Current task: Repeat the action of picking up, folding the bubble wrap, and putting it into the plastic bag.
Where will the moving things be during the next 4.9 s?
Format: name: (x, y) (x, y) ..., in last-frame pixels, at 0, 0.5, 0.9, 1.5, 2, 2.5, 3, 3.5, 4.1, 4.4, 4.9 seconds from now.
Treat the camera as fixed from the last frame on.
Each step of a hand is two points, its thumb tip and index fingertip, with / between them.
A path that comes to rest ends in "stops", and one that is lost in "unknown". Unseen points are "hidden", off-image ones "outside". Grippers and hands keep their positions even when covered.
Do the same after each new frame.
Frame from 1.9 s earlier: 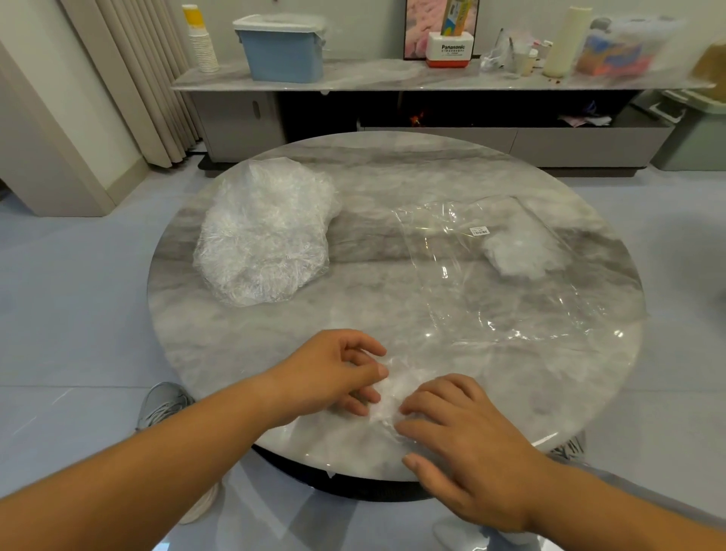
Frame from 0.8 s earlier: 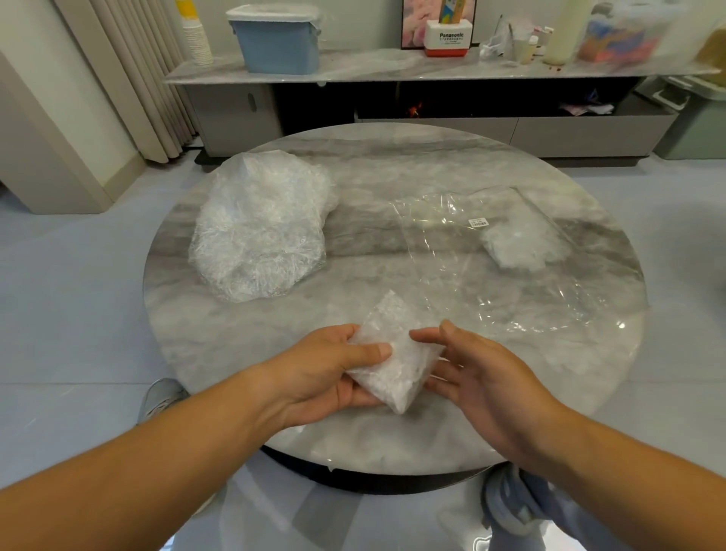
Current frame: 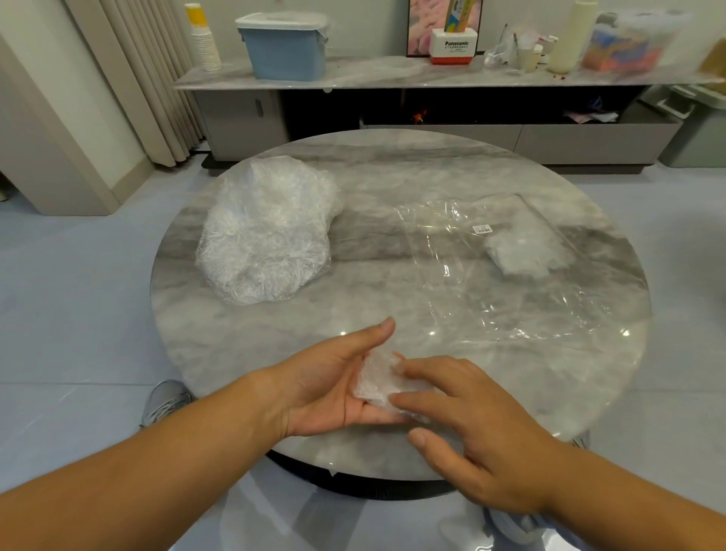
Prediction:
clear plastic wrap cover: (383, 379) (410, 348) (478, 312) (549, 335) (543, 341) (547, 299) (553, 271) (518, 237) (539, 264) (528, 275) (528, 275)
clear plastic bag with label: (497, 268) (497, 268) (497, 268) (494, 269) (504, 267) (496, 265) (486, 269) (465, 262) (469, 269) (471, 269) (485, 266)
left hand: (406, 332)/(421, 370) (408, 342)/(416, 315) (477, 298)/(471, 273) (522, 346)/(502, 341) (519, 354)/(494, 307) (517, 358)/(495, 292) (524, 372)/(498, 308) (520, 371)/(494, 312) (513, 370)/(484, 311) (504, 362)/(484, 315) (376, 300)/(366, 297)
right hand: (411, 427)/(392, 400) (444, 333)/(419, 346) (522, 280)/(495, 312) (611, 281)/(561, 329) (605, 290)/(556, 336) (621, 278)/(563, 306) (633, 251)/(552, 279) (607, 231)/(525, 247) (598, 244)/(555, 268) (594, 259)/(583, 288) (455, 282)/(445, 304)

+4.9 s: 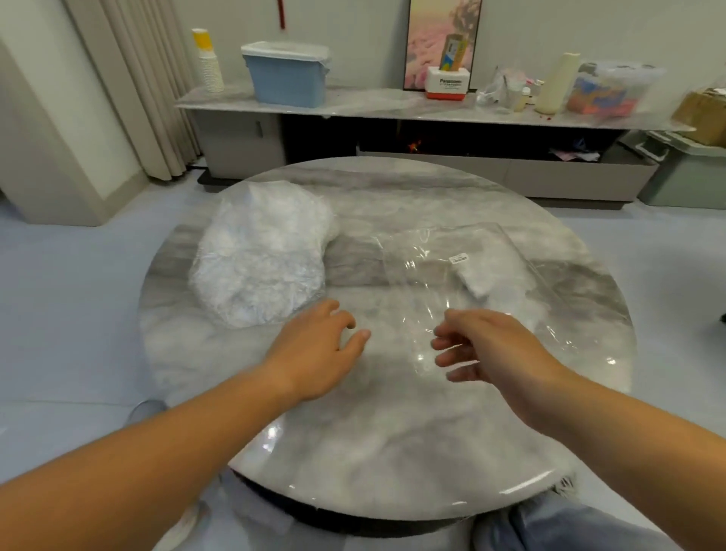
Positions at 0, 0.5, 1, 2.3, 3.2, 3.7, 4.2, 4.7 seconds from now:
clear plastic wrap cover: hidden (259, 286) (294, 356) (343, 384) (326, 397) (330, 393) (328, 391) (321, 401)
left hand: (367, 329)/(357, 325) (276, 335)/(268, 336) (322, 435)/(340, 401) (332, 442)/(325, 429) (311, 384)/(301, 390) (322, 392)/(297, 339) (324, 395)/(303, 346) (319, 397)/(307, 349)
right hand: (446, 316)/(435, 337) (310, 327)/(324, 347) (343, 410)/(341, 414) (372, 454)/(356, 426) (349, 377)/(353, 395) (345, 400)/(359, 371) (333, 367)/(348, 320) (336, 414)/(335, 412)

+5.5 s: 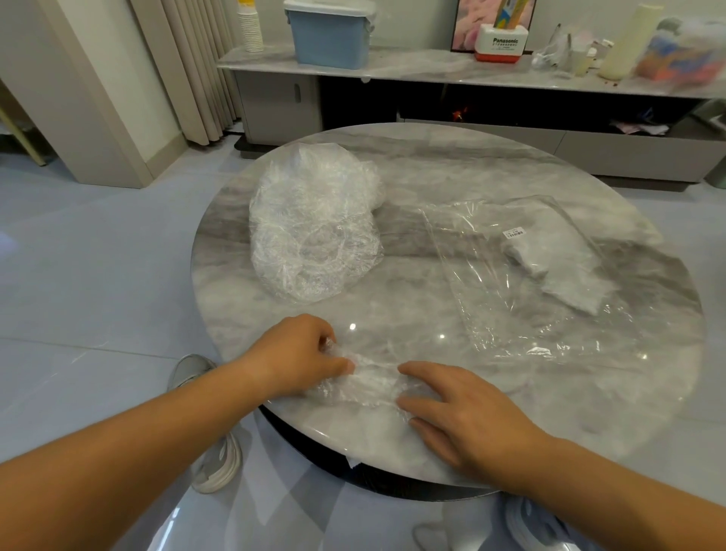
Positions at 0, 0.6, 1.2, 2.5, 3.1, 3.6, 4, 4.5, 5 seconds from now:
clear plastic wrap cover: (372, 382) (374, 384) (389, 371) (418, 374) (402, 398) (416, 354) (432, 384) (427, 384) (416, 360)
left hand: (354, 364)/(328, 358) (370, 367)/(343, 360) (370, 319)/(377, 347) (406, 353)/(413, 345) (416, 382)/(403, 370) (420, 338)/(420, 325) (431, 391)/(451, 358) (432, 341)/(457, 358) (407, 355)/(421, 321)
right hand: (413, 419)/(404, 403) (399, 407)/(395, 376) (390, 440)/(378, 405) (433, 455)/(418, 408) (452, 460)/(427, 419) (471, 322)/(441, 328) (495, 298)/(465, 327) (456, 365)/(436, 362) (472, 407)/(455, 337)

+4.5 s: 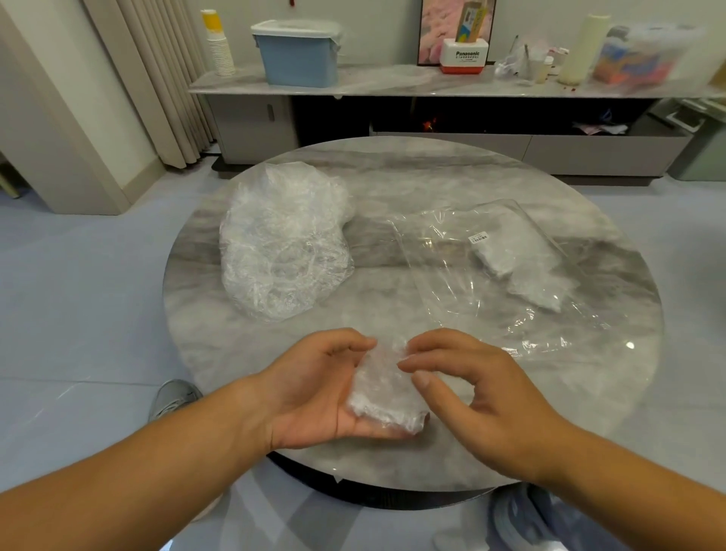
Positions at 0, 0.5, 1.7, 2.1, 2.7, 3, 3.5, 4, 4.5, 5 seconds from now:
clear plastic wrap cover: (388, 392) (382, 368) (561, 306) (563, 325) (534, 260) (523, 279) (502, 266) (509, 290) (498, 270) (498, 270)
clear plastic bag with label: (495, 278) (495, 278) (497, 268) (496, 268) (480, 269) (468, 264) (461, 273) (461, 272) (460, 268) (474, 268)
left hand: (390, 349)/(419, 364) (372, 365)/(386, 330) (532, 368)/(503, 337) (537, 361)/(497, 290) (542, 377)/(500, 301) (536, 365)/(491, 289) (530, 384)/(491, 306) (522, 386)/(485, 312) (507, 392)/(478, 323) (512, 379)/(492, 346)
right hand: (412, 371)/(396, 370) (424, 411)/(407, 345) (589, 273)/(557, 316) (595, 280)/(544, 335) (600, 239)/(525, 271) (568, 259)/(498, 296) (544, 240)/(484, 269) (527, 272)/(504, 296) (542, 260)/(504, 282) (549, 268)/(538, 288)

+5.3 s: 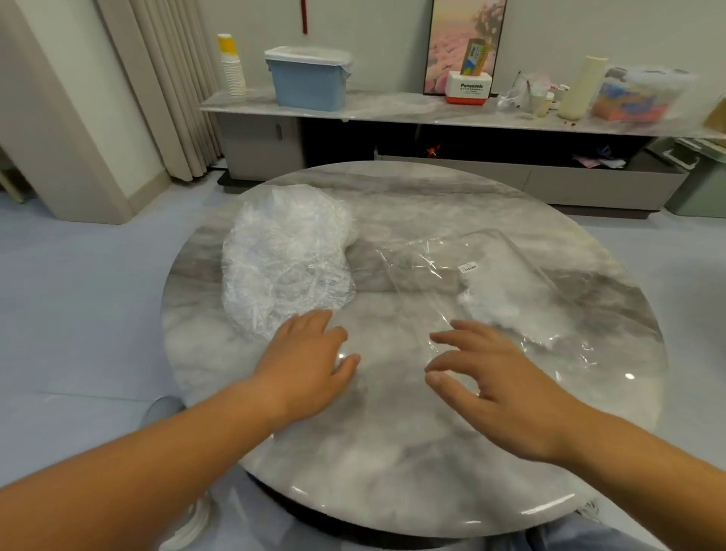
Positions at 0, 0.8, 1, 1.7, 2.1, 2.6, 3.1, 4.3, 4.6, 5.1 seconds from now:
clear plastic wrap cover: (289, 295) (322, 356) (345, 382) (371, 426) (380, 411) (389, 413) (386, 407) (380, 426) (386, 429) (392, 437)
clear plastic wrap cover: hidden (324, 350) (346, 377) (362, 406) (344, 376) (321, 344) stops
left hand: (360, 349)/(349, 332) (358, 458)/(358, 422) (367, 503)/(377, 471) (331, 358)/(333, 369) (302, 328)/(301, 332) (375, 500)/(371, 431) (370, 404)/(347, 416) (382, 427)/(360, 355) (390, 419)/(364, 362) (382, 427)/(360, 367)
right hand: (429, 374)/(418, 376) (392, 448)/(377, 424) (405, 485)/(380, 451) (421, 458)/(403, 446) (434, 438)/(416, 442) (435, 448)/(411, 439) (431, 427)/(411, 417) (409, 466)/(394, 442) (404, 457)/(391, 448) (391, 383)/(395, 395)

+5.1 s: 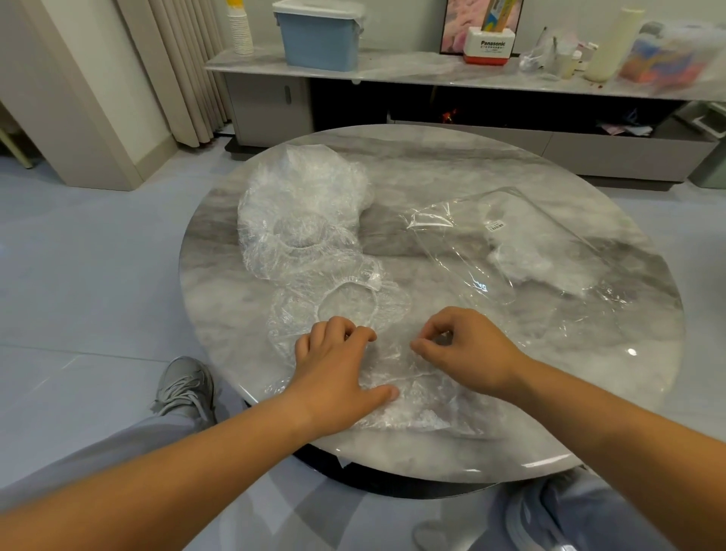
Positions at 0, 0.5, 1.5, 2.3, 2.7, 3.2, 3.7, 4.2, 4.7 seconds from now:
clear plastic wrap cover: (414, 392) (415, 413) (402, 424) (418, 415) (434, 391) (430, 400) (434, 403) (424, 364) (420, 385)
left hand: (404, 382)/(381, 326) (419, 387)/(393, 325) (393, 409)/(357, 404) (414, 368)/(405, 377) (415, 379)/(418, 369) (422, 383)/(412, 361) (449, 396)/(428, 379) (429, 358)/(437, 345) (421, 382)/(436, 364)
right hand: (412, 341)/(417, 352) (437, 397)/(425, 389) (437, 477)/(428, 450) (425, 472)/(418, 434) (447, 469)/(425, 421) (451, 468)/(445, 438) (467, 471)/(448, 421) (466, 348)/(454, 336) (455, 359)/(431, 346)

